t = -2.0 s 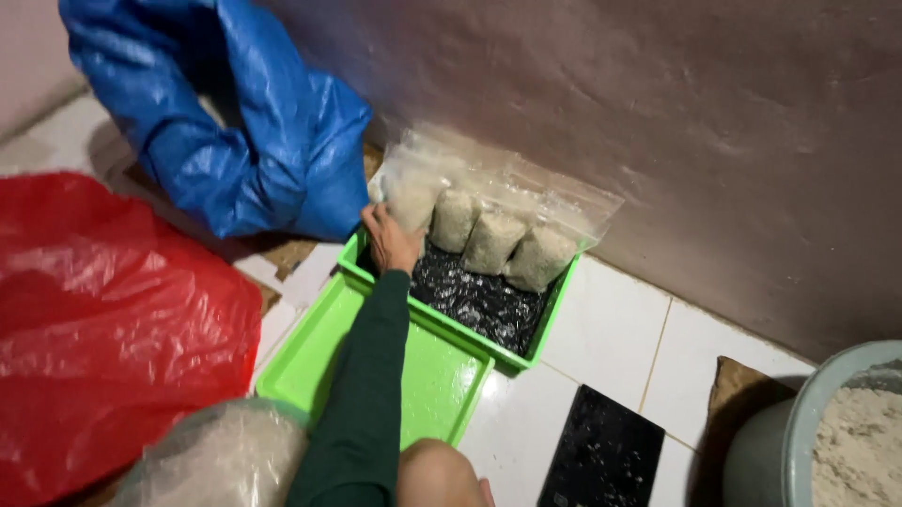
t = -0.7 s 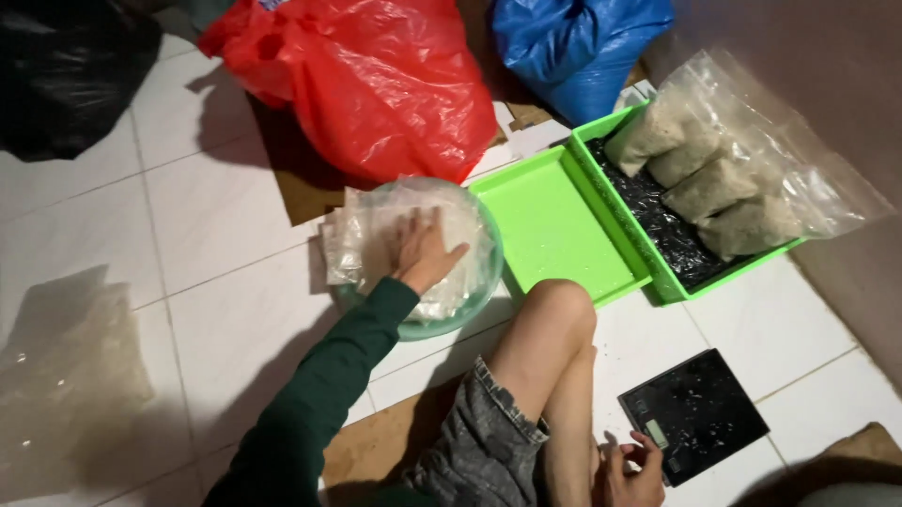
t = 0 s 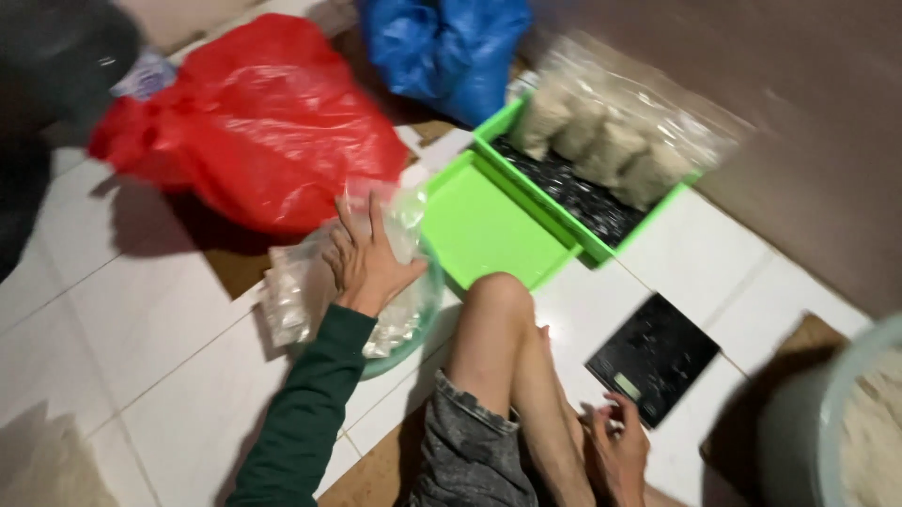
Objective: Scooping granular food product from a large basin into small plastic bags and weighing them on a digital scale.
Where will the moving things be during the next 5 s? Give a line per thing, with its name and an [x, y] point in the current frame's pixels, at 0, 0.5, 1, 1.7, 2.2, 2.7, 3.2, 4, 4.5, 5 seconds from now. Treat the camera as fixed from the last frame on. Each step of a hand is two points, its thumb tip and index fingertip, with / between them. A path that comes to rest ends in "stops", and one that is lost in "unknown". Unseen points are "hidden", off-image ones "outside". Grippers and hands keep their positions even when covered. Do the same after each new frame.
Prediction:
small clear plastic bag: [386, 225] [737, 351] [721, 385] [720, 390] [755, 430] [725, 432] [725, 432] [720, 438] [712, 439] [745, 436]
left hand: [420, 261]/[372, 190] [709, 389]/[753, 276] [704, 436]/[747, 338] [711, 433]/[748, 353] [684, 448]/[757, 379] [698, 369]/[698, 379] [698, 361]/[701, 369] [703, 356]/[706, 365] [699, 361]/[697, 366] [702, 364]/[709, 378]
right hand: [596, 416]/[605, 399] [678, 426]/[718, 395] [632, 426]/[722, 385] [652, 424]/[745, 409] [693, 430]/[763, 404] [702, 431]/[781, 414] [697, 437]/[772, 422] [689, 439]/[752, 421] [697, 440]/[751, 413] [718, 432]/[807, 423]

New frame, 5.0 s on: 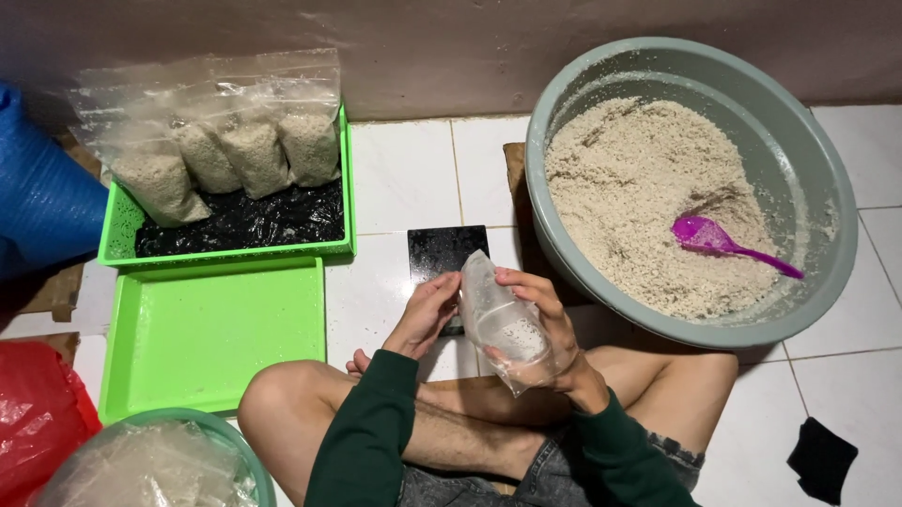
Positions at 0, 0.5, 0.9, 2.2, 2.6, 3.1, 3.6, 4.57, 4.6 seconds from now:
small clear plastic bag: [502, 324] [501, 328] [498, 327] [503, 294] [469, 302] [637, 185] stops
purple plastic scoop: [722, 241] [722, 241] [722, 241] [722, 241] [722, 241] [722, 241] [699, 224] [714, 177] [708, 180]
left hand: [455, 275]/[470, 276] [465, 283]/[468, 292] [462, 282]/[467, 288] [480, 358]/[461, 246] [496, 342]/[482, 272] [678, 241]/[647, 105] [649, 224]/[632, 147] [662, 219]/[625, 140] [662, 219]/[624, 139]
right hand: [482, 347]/[511, 291] [482, 354]/[503, 290] [482, 353]/[500, 290] [487, 324]/[513, 245] [462, 354]/[494, 255] [618, 244]/[652, 149] [729, 228]/[743, 234] [748, 179]/[747, 195] [743, 179]/[741, 197]

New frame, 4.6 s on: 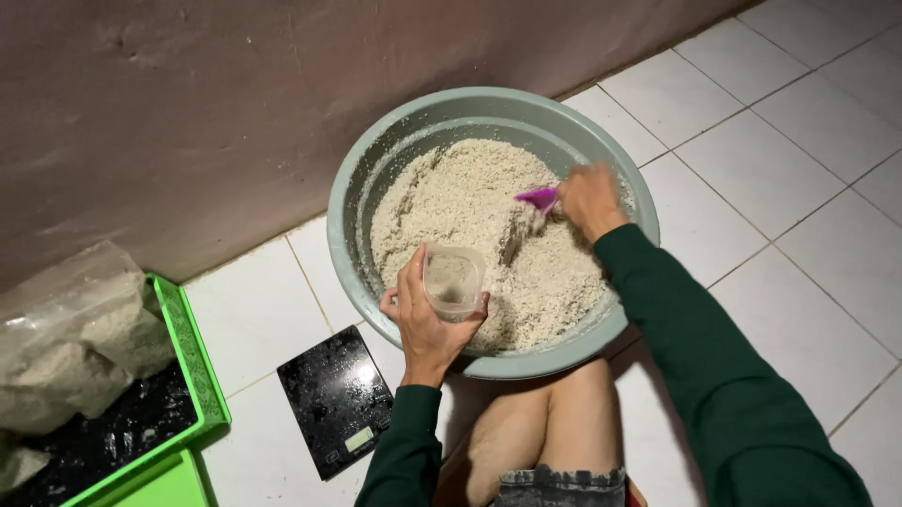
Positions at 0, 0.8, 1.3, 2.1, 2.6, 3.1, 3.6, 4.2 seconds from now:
small clear plastic bag: [454, 280] [460, 268] stops
purple plastic scoop: [544, 199] [549, 226] [508, 235] [486, 231] [482, 235] [524, 188] [561, 232] [556, 244]
right hand: [569, 189]/[576, 203] [594, 237]/[594, 255] [556, 240]/[564, 258] [529, 242]/[548, 241] [525, 246]/[538, 239] [578, 207]/[585, 209] [583, 228]/[588, 231] [591, 242]/[598, 253]

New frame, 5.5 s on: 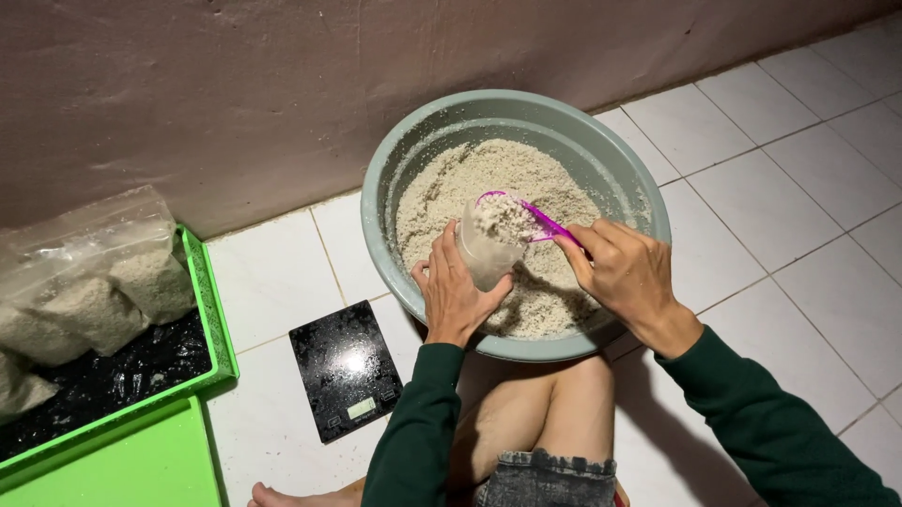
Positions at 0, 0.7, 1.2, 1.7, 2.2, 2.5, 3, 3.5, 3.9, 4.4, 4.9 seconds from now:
small clear plastic bag: [489, 246] [489, 251] [492, 246] [493, 251] [493, 253] [486, 255] [486, 254] [487, 257] [484, 259] [458, 263] [464, 258]
purple plastic scoop: [524, 218] [516, 223] [580, 178] [557, 207] [504, 181] [429, 201] [556, 224] [455, 162] [536, 177] [486, 211] [504, 259]
left hand: [507, 279]/[453, 219] [509, 277]/[455, 219] [512, 279]/[458, 218] [512, 283]/[459, 220] [511, 288]/[461, 222] [505, 286]/[450, 223] [505, 291]/[451, 226] [509, 287]/[450, 230] [508, 288]/[449, 232] [490, 286]/[431, 237] [490, 287]/[433, 235]
right hand: [564, 236]/[571, 235] [562, 236]/[566, 229] [610, 187]/[610, 182] [573, 193]/[582, 203] [534, 167]/[529, 173] [444, 187]/[436, 189] [576, 215]/[574, 218] [476, 152]/[465, 141] [555, 172]/[551, 170] [505, 201]/[506, 203] [536, 246]/[517, 248]

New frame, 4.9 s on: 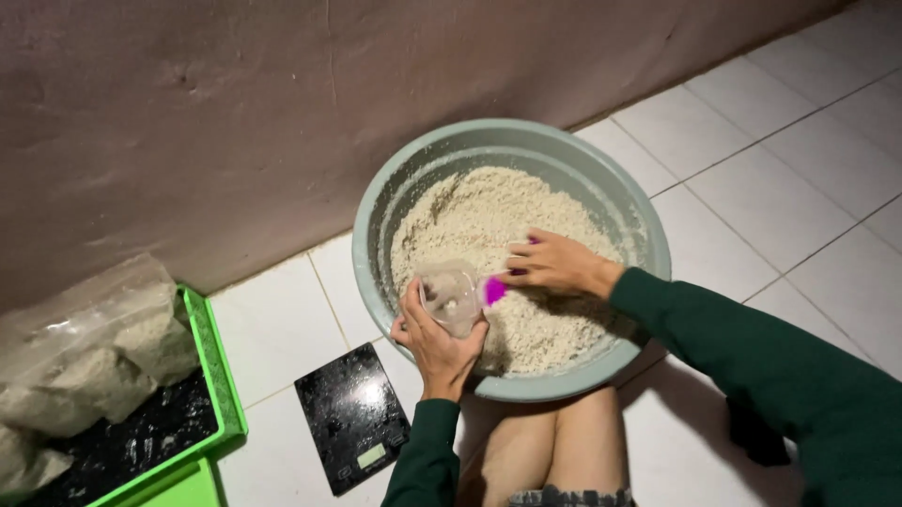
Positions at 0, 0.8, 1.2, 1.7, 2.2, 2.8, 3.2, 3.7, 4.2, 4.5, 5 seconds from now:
small clear plastic bag: [452, 296] [453, 294] [469, 299] [477, 293] [485, 284] [481, 289] [479, 288] [479, 288] [476, 284] stops
purple plastic scoop: [496, 289] [539, 329] [571, 247] [572, 282] [556, 233] [515, 256] [504, 260] [501, 262] [579, 223] [563, 272] [557, 256]
left hand: [481, 322]/[419, 276] [484, 321]/[423, 272] [496, 328]/[440, 274] [500, 327]/[446, 270] [504, 325]/[450, 263] [502, 323]/[449, 264] [497, 324]/[440, 262] stops
right hand: [526, 274]/[508, 277] [562, 311]/[553, 315] [617, 230]/[601, 230] [601, 290]/[602, 293] [612, 245]/[615, 271] [566, 270]/[561, 267] [552, 274]/[556, 274] [547, 273]/[547, 268] [623, 235]/[626, 233] [589, 286]/[599, 288] [603, 265]/[599, 275]

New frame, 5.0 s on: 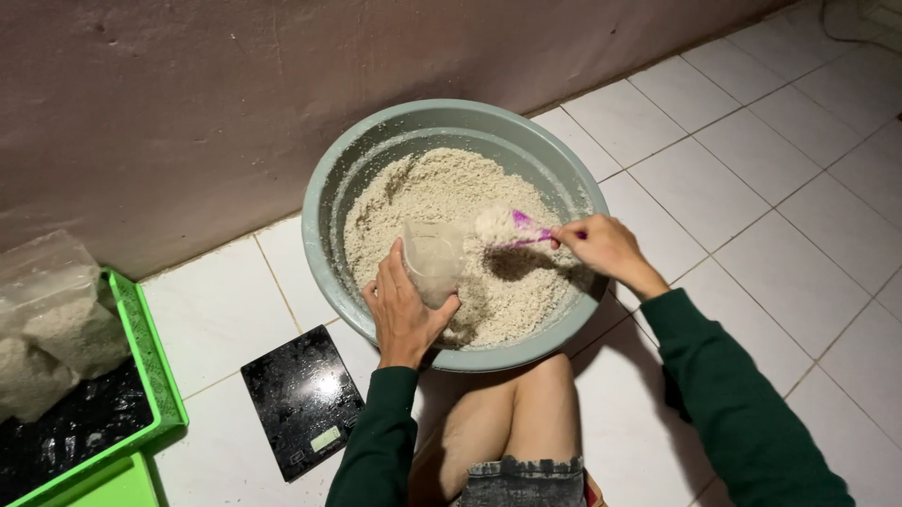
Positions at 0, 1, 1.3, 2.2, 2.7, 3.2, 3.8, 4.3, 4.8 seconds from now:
purple plastic scoop: [519, 231] [461, 224] [458, 225] [536, 247] [519, 221] [466, 222] [456, 225] [470, 202] [531, 245]
right hand: [562, 239]/[559, 249] [504, 235]/[510, 231] [505, 233]/[511, 230] [561, 254]/[575, 260] [561, 233]/[561, 240] [514, 233]/[512, 233] [500, 237]/[505, 233] [522, 218]/[529, 214] [557, 251]/[567, 257]

